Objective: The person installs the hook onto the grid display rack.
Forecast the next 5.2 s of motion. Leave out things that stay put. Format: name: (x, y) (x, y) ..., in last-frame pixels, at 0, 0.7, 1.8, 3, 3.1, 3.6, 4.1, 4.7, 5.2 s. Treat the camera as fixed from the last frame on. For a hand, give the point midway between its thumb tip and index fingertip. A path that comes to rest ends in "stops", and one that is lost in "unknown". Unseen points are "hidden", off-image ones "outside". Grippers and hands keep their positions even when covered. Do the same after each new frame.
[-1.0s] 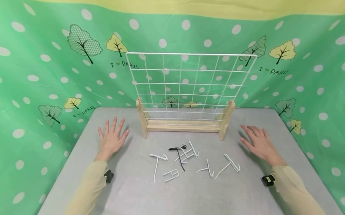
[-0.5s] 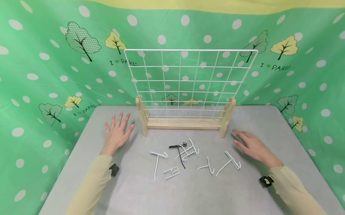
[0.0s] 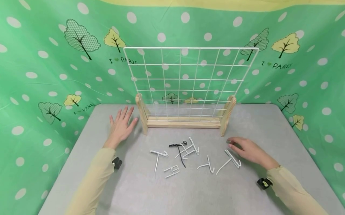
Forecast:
long white wire hook: (231, 160) (231, 160) (237, 161) (235, 150) (235, 151) (232, 148) (229, 139) (225, 128) (224, 123)
left hand: (132, 113) (134, 106) (129, 101) (127, 102) (127, 101) (132, 94) (136, 95) stops
right hand: (227, 144) (220, 156) (232, 153) (239, 147) (239, 148) (237, 148) (234, 140) (230, 129) (229, 126)

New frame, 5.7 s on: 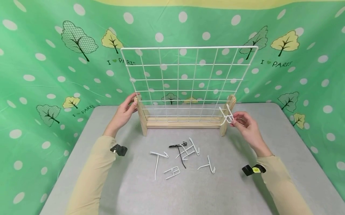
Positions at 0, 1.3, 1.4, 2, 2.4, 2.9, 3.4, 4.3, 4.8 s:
long white wire hook: (227, 115) (237, 96) (238, 94) (243, 88) (246, 85) (245, 81) (243, 76) (240, 77) (239, 77)
right hand: (232, 119) (241, 100) (242, 98) (247, 92) (250, 90) (247, 87) (245, 81) (240, 83) (228, 101)

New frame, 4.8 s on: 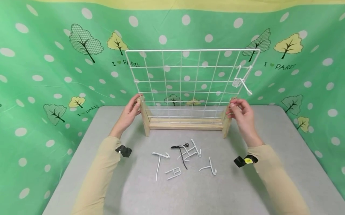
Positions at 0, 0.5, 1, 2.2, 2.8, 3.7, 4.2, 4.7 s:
right hand: (230, 103) (218, 121) (211, 131) (205, 149) (205, 155) (209, 160) (205, 163) (204, 166)

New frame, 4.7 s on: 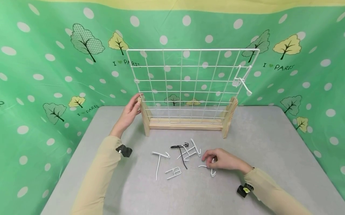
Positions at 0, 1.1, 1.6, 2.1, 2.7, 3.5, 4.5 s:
short white wire hook: (211, 169) (209, 151) (210, 143) (209, 137) (210, 131) (214, 124) (216, 116)
right hand: (204, 166) (211, 149) (212, 141) (213, 135) (216, 129) (219, 122) (223, 114)

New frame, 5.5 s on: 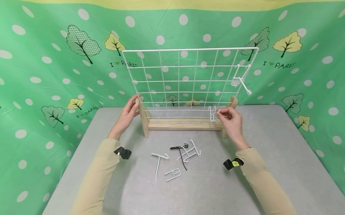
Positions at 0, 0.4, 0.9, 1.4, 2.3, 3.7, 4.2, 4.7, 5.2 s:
long white wire hook: (194, 149) (194, 149) (194, 149) (194, 149) (194, 149) (194, 149) (195, 148) (204, 148) (208, 149)
right hand: (218, 113) (214, 116) (211, 120) (210, 122) (209, 131) (191, 146) (194, 144) (202, 145) (206, 149)

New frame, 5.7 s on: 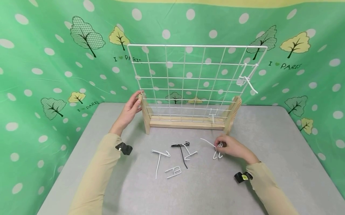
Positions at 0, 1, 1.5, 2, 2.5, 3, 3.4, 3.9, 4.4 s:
long white wire hook: (216, 149) (219, 153) (225, 160) (223, 157) (211, 150) (205, 143) (201, 138) (201, 131) (204, 122)
right hand: (214, 150) (224, 152) (226, 158) (224, 156) (214, 150) (208, 143) (204, 139) (205, 132) (208, 123)

